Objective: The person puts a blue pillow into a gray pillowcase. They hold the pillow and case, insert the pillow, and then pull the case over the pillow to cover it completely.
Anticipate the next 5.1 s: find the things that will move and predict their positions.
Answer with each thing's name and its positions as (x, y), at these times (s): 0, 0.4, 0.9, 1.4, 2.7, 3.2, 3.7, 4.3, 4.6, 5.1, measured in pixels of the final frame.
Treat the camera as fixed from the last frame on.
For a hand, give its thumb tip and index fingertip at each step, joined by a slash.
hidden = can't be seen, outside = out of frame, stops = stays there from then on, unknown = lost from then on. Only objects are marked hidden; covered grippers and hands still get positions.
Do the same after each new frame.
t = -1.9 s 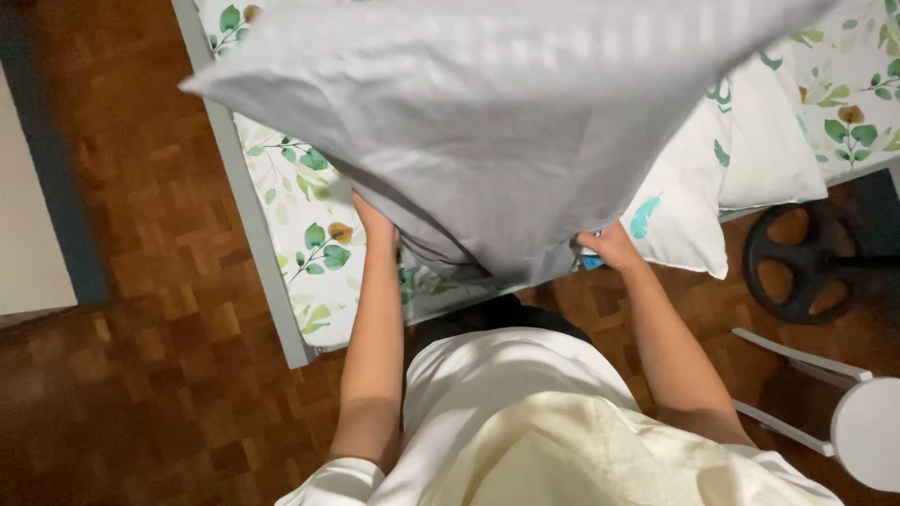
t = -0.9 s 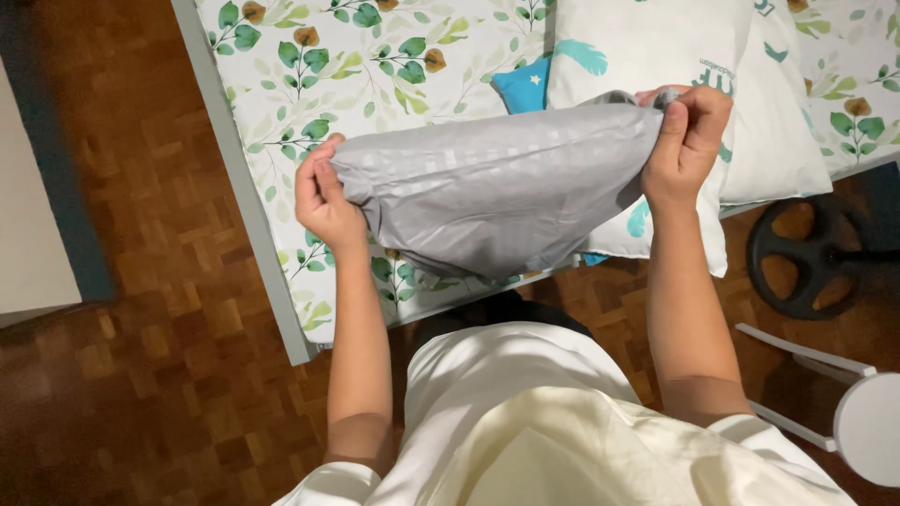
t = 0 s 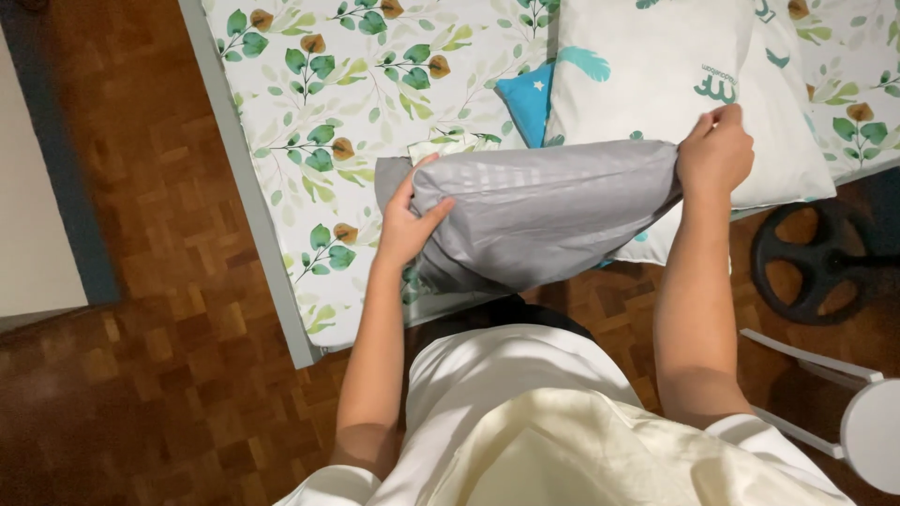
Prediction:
pillow in gray striped case: (541, 211) (547, 207) (556, 178) (607, 170) (566, 200) (589, 182) (602, 163) (614, 159) (603, 162) (583, 193)
left hand: (452, 205)/(435, 159) (427, 149)/(454, 156) (449, 210)/(433, 175) (377, 190)/(373, 178) (500, 231)/(507, 260) (549, 222)/(523, 236) (469, 204)/(411, 188) (345, 234)/(348, 227) (404, 228)/(400, 227) (500, 208)/(489, 234)
right hand: (710, 118)/(713, 122) (515, 217)/(523, 126) (592, 131)/(606, 128) (796, 114)/(813, 108) (695, 193)/(698, 211) (546, 264)/(561, 201) (643, 213)/(651, 174) (681, 207)/(695, 177) (652, 223)/(668, 181) (583, 285)/(608, 250)

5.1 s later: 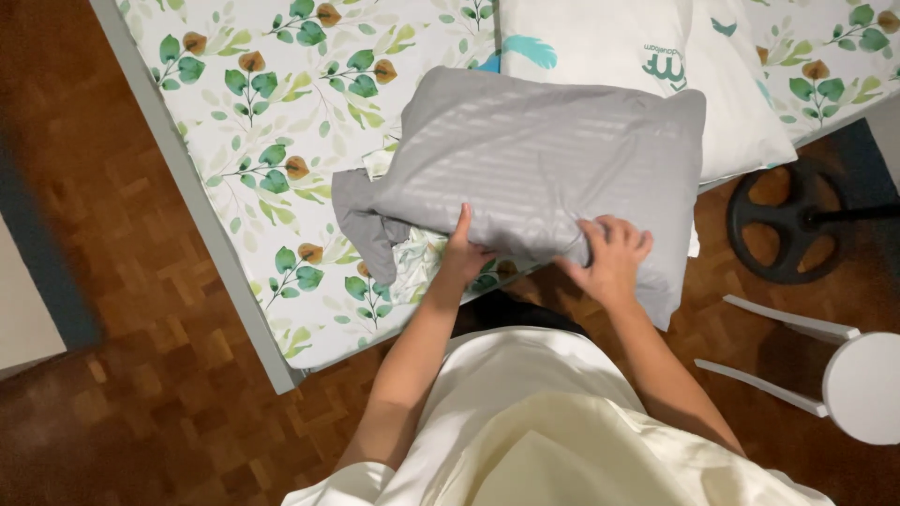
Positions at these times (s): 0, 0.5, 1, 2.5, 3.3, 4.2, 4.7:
pillow in gray striped case: (548, 169) (539, 191) (482, 152) (370, 138) (296, 94) (212, 59) (212, 59)
loose gray pillowcase: (366, 222) (366, 222) (366, 222) (366, 222) (366, 222) (372, 200) (364, 194)
left hand: (466, 192)/(461, 219) (411, 216)/(430, 237) (407, 222)/(385, 213) (362, 268)/(331, 282) (227, 166)/(216, 172) (399, 289)/(385, 284) (409, 252)/(387, 229)
right hand: (558, 261)/(579, 223) (644, 229)/(650, 232) (529, 174)/(534, 156) (438, 270)/(433, 247) (392, 124)/(418, 126) (425, 253)/(436, 225) (422, 248)/(425, 246)

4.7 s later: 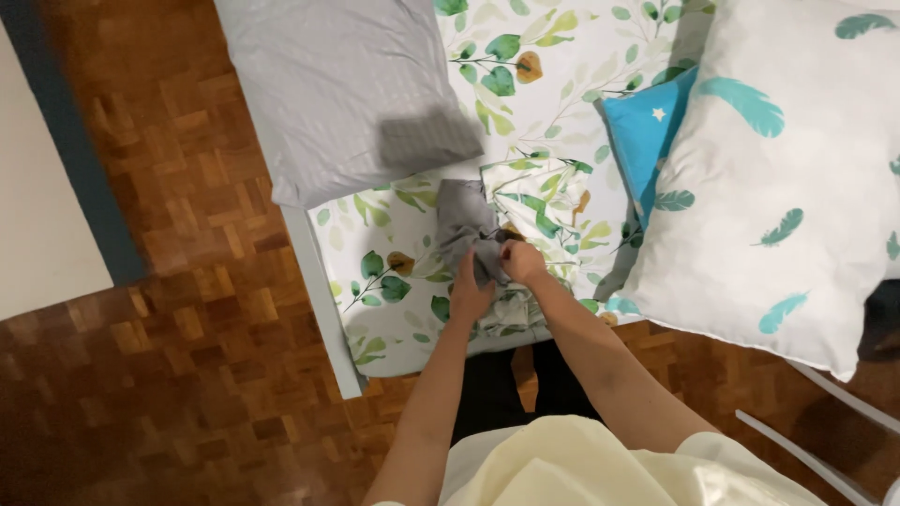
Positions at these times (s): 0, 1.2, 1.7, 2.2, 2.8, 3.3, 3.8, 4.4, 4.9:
loose gray pillowcase: (471, 232) (524, 161) (471, 193) (493, 210) (472, 270) (498, 304) (512, 363) (568, 448) (561, 395)
blue pillow with stars and clouds: (647, 136) (618, 144) (607, 151) (684, 123) (728, 174) (676, 281) outside outside outside
left hand: (493, 278)/(472, 245) (499, 201)/(498, 201) (452, 243)/(457, 236) (464, 244)/(463, 236) (440, 275)/(447, 264) (427, 265)/(439, 260) (434, 274)/(446, 268) (445, 297)/(459, 289) (329, 272)/(334, 249)
right hand: (501, 260)/(503, 257) (567, 149)/(570, 122) (561, 153)/(560, 156) (680, 50)/(681, 39) outside (646, 362)/(640, 358) outside/(589, 486) (574, 322)/(583, 304) (776, 239)/(762, 230)

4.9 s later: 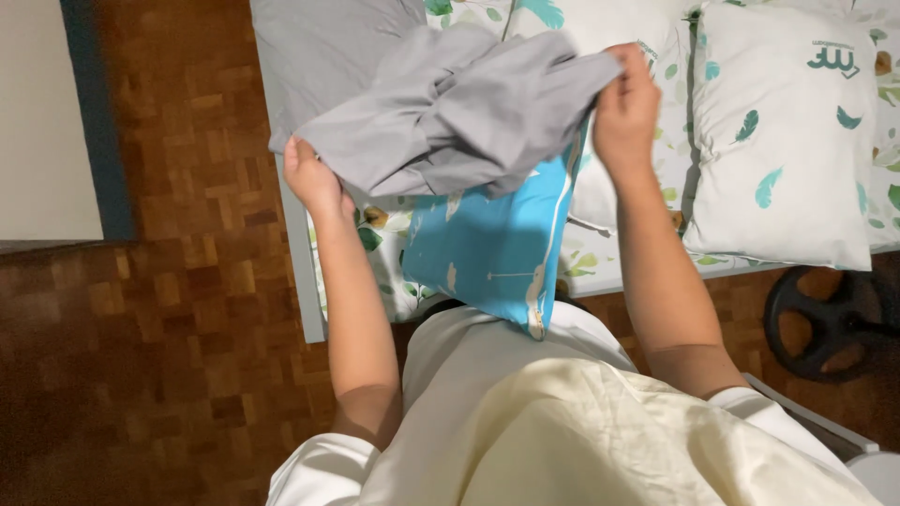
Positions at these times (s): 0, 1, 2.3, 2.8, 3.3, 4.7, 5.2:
loose gray pillowcase: (457, 115) (488, 109) (472, 138) (465, 146) (515, 110) (474, 118) (478, 110)
left hand: (305, 146)/(312, 129) (429, 144)/(431, 172) (435, 139)/(440, 121) (453, 132)/(450, 119) (423, 157)/(428, 152) (495, 170)/(441, 129) (422, 129)/(438, 134)
right hand: (609, 76)/(598, 66) (469, 213)/(470, 137) (478, 144)/(485, 116) (514, 87)/(505, 88) (658, 27)/(643, 28) (494, 90)/(507, 101) (522, 100)/(515, 42)

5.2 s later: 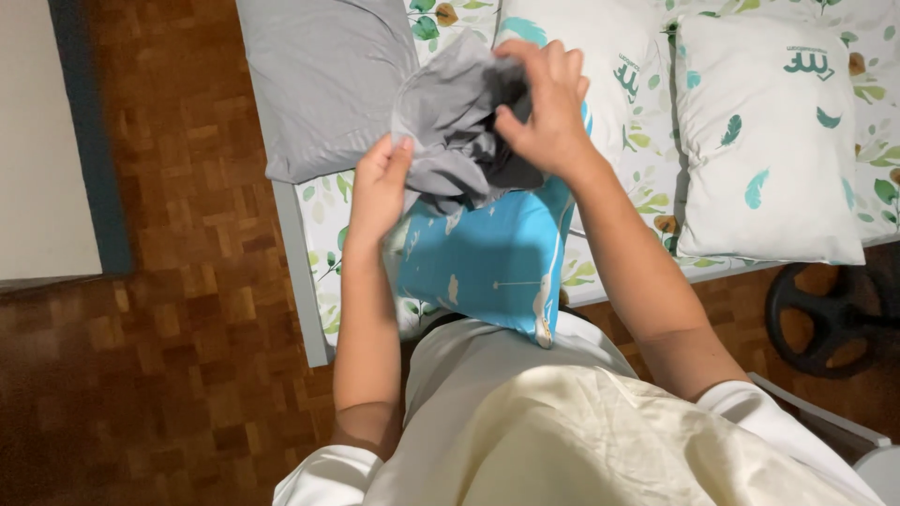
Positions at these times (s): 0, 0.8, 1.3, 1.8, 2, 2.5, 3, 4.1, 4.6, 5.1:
loose gray pillowcase: (461, 126) (446, 145) (463, 152) (448, 147) (471, 155) (480, 141) (488, 139) (480, 159) (504, 145) (537, 136)
left hand: (408, 146)/(424, 151) (379, 162)/(374, 151) (391, 157)/(386, 140) (317, 174)/(328, 140) (424, 169)/(436, 154) (498, 196)/(487, 203) (480, 151)/(474, 139) (368, 196)/(358, 183) (475, 151)/(465, 124) (400, 139)/(399, 133)
right hand: (503, 115)/(493, 61) (476, 126)/(479, 121) (522, 127)/(522, 80) (568, 91)/(573, 120) (527, 119)/(530, 139) (538, 91)/(520, 79) (551, 88)/(530, 68) (587, 71)/(575, 72) (579, 77)/(564, 68) (736, 26)/(719, 40)

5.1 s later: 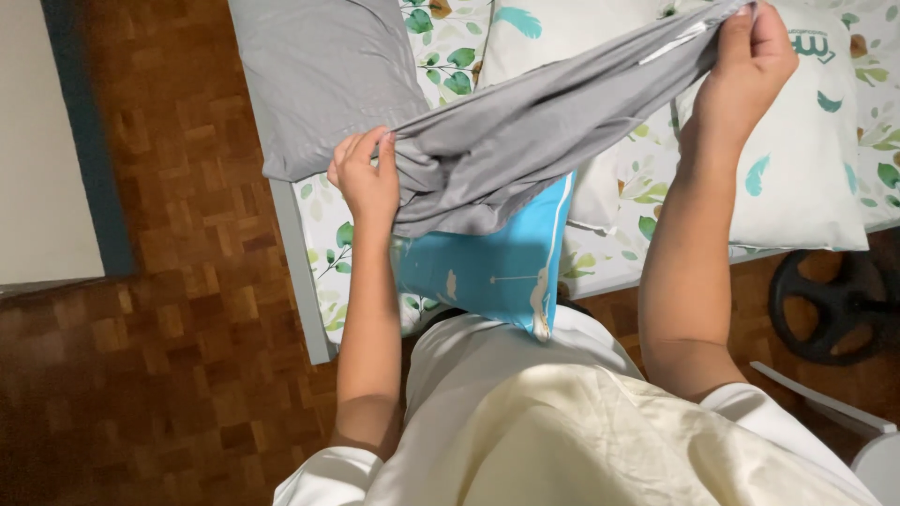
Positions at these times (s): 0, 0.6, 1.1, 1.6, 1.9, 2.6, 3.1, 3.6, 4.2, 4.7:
loose gray pillowcase: (534, 134) (557, 116) (534, 139) (525, 137) (516, 129) (520, 134) (542, 128) (545, 135) (529, 141) (548, 145)
left hand: (395, 141)/(394, 134) (415, 154)/(396, 144) (434, 146)/(432, 185) (421, 156)/(418, 184) (398, 154)/(409, 160) (365, 179)/(372, 185) (483, 185)/(474, 150) (429, 179)/(430, 171) (398, 177)/(398, 177) (427, 202)/(423, 201)
right hand: (740, 15)/(722, 30) (768, 59)/(744, 74) (610, 125)/(627, 85) (488, 170)/(486, 149) (456, 231)/(479, 225) (485, 146)/(482, 132) (491, 122)/(490, 109) (462, 175)/(463, 173) (445, 222)/(439, 207) (439, 190)/(446, 174)

